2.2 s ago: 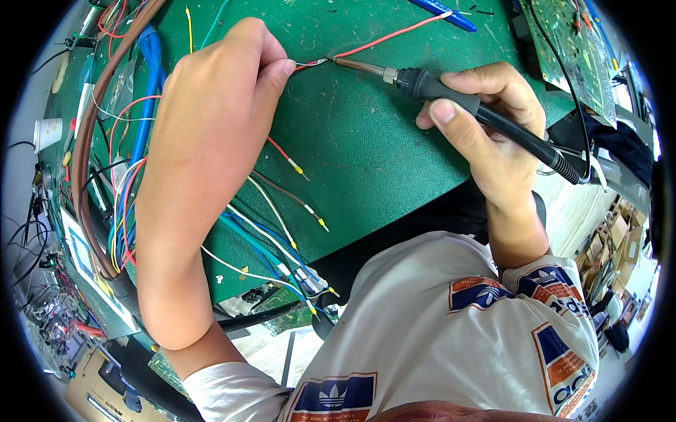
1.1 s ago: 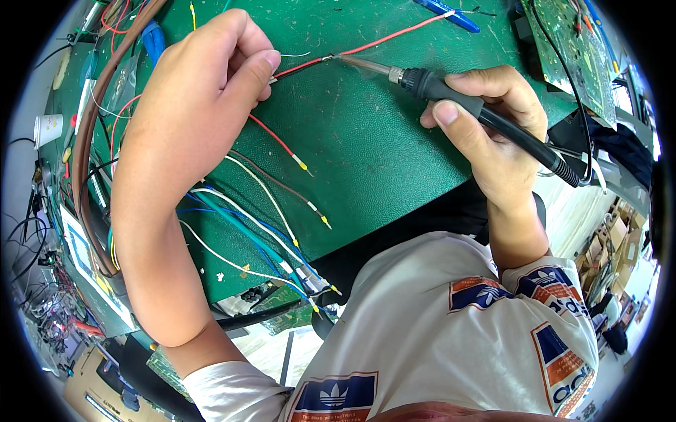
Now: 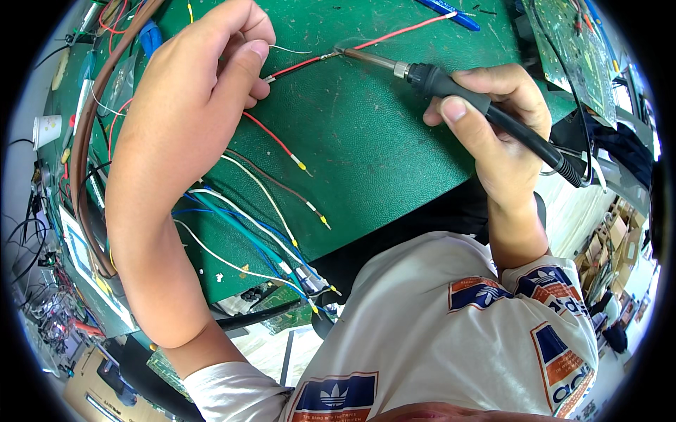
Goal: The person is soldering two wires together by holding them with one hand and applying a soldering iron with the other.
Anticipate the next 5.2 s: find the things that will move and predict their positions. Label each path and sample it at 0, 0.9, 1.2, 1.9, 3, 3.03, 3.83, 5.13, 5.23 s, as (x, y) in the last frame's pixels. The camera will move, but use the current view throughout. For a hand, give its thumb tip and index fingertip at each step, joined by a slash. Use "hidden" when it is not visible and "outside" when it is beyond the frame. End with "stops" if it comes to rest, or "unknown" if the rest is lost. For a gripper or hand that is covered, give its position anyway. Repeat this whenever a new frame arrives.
thin silver solder wire: (277, 47) (300, 53) (302, 52) (293, 50) (278, 40) (278, 40) (287, 29) (287, 44) (289, 44)
left hand: (264, 48)/(263, 49) (290, 58)/(275, 53) (290, 54)/(276, 49) (279, 57)/(267, 57) (272, 47)/(262, 52) (271, 46)/(261, 52) (260, 84)/(282, 42) (264, 69)/(265, 64) (263, 70)/(264, 65)

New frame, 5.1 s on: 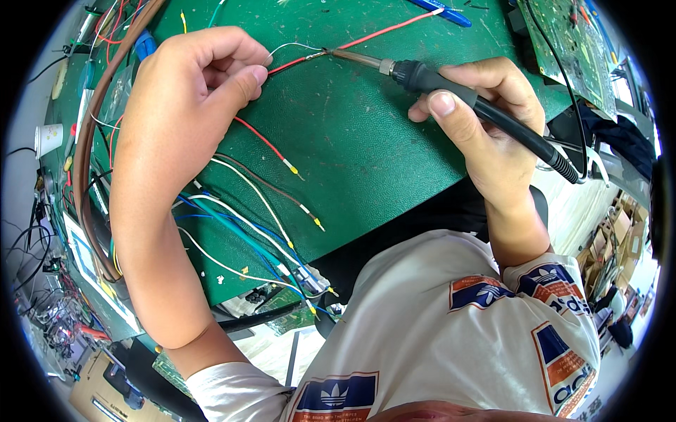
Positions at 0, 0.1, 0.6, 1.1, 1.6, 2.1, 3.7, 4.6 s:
thin silver solder wire: (279, 47) (280, 48) (279, 50) (281, 49) (281, 47) (281, 45) (271, 38) (256, 19)

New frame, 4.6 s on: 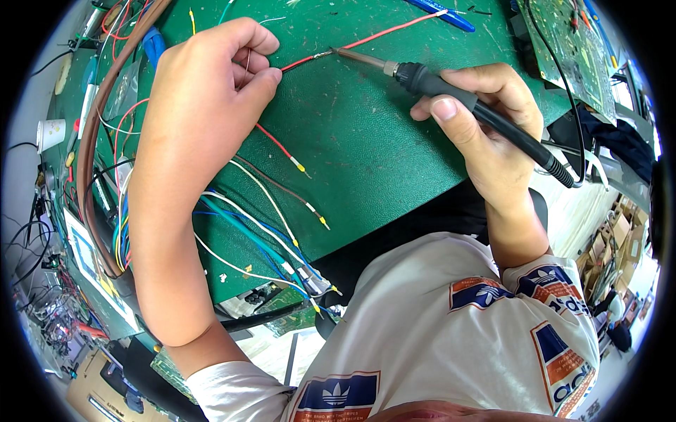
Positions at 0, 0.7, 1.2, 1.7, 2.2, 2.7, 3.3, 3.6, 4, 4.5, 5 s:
soldering iron: (443, 90) (439, 90) (433, 93) (437, 92) (443, 90) (442, 91) (443, 90) (444, 89) (442, 91) (456, 92) (464, 89)
right hand: (425, 106)/(442, 79) (420, 108)/(437, 79) (417, 112)/(430, 82) (418, 111)/(432, 83) (426, 108)/(443, 80) (429, 107)/(440, 77) (427, 108)/(440, 80) (426, 107)/(442, 80) (426, 108)/(439, 83) (445, 105)/(459, 82) (454, 102)/(466, 79)

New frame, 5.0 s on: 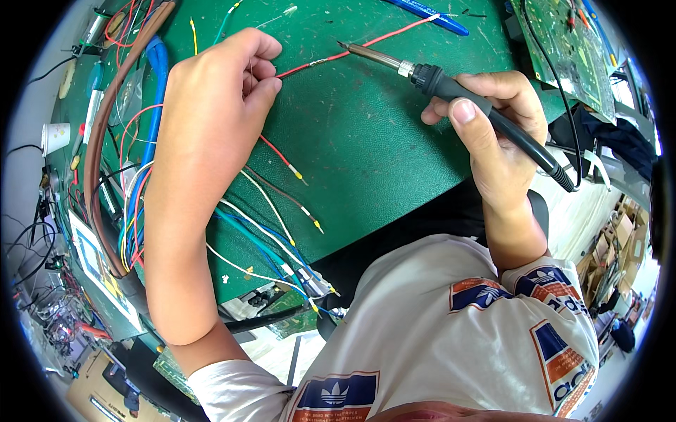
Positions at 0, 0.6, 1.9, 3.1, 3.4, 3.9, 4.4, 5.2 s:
soldering iron: (455, 93) (458, 91) (467, 88) (464, 87) (463, 87) (469, 86) (466, 97) (470, 167)
thin silver solder wire: (265, 23) (264, 39) (270, 53) (260, 89) (252, 60) (285, 59) (296, 85) (314, 107)
spliced red wire: (318, 62) (312, 54) (333, 74) (326, 71) (338, 71) (336, 79) (341, 96) (352, 121)
left hand: (269, 82)/(273, 49) (268, 75)/(265, 58) (281, 100)/(283, 88) (247, 105)/(247, 91) (243, 70)/(242, 70) (276, 67)/(286, 76) (289, 95)/(291, 107) (304, 118)/(293, 126)
right hand: (446, 106)/(458, 83) (450, 106)/(463, 82) (464, 101)/(470, 75) unknown

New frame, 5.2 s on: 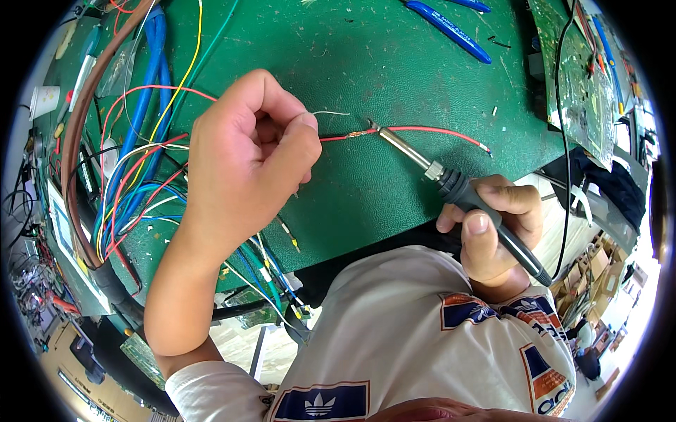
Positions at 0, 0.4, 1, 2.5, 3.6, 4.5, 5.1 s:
soldering iron: (468, 199) (452, 214) (446, 211) (443, 208) (446, 204) (443, 211) (448, 209)
thin silver solder wire: (319, 112) (322, 134) (332, 136) (339, 134) (326, 98) (318, 102) (318, 119)
left hand: (306, 122)/(293, 129) (302, 139)/(288, 147) (309, 145)/(300, 148) (326, 139)/(312, 147) (320, 102)/(310, 107) (290, 121)/(290, 97) (296, 132)/(298, 120)
right hand: (457, 218)/(483, 190) (443, 223)/(467, 204) (435, 227)/(458, 203) (441, 219)/(460, 198) (444, 217)/(462, 196) (435, 222)/(459, 202) (449, 226)/(469, 202)

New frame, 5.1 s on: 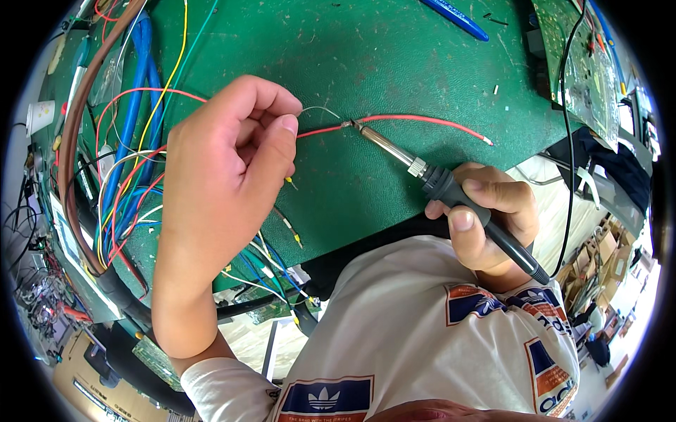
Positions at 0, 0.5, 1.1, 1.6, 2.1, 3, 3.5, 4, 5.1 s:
thin silver solder wire: (311, 108) (317, 113) (318, 113) (323, 115) (325, 116) (318, 108) (320, 107) hidden (310, 93)
left hand: (289, 123)/(290, 110) (296, 121)/(291, 117) (298, 120)/(295, 117) (300, 129)/(297, 121) (306, 128)/(300, 122) (302, 115)/(298, 111) (303, 115)/(298, 111) unknown
right hand: (453, 212)/(473, 186) (451, 207)/(467, 185) (450, 203)/(464, 180) (450, 203)/(464, 179) (451, 204)/(466, 177) (436, 203)/(463, 180) unknown

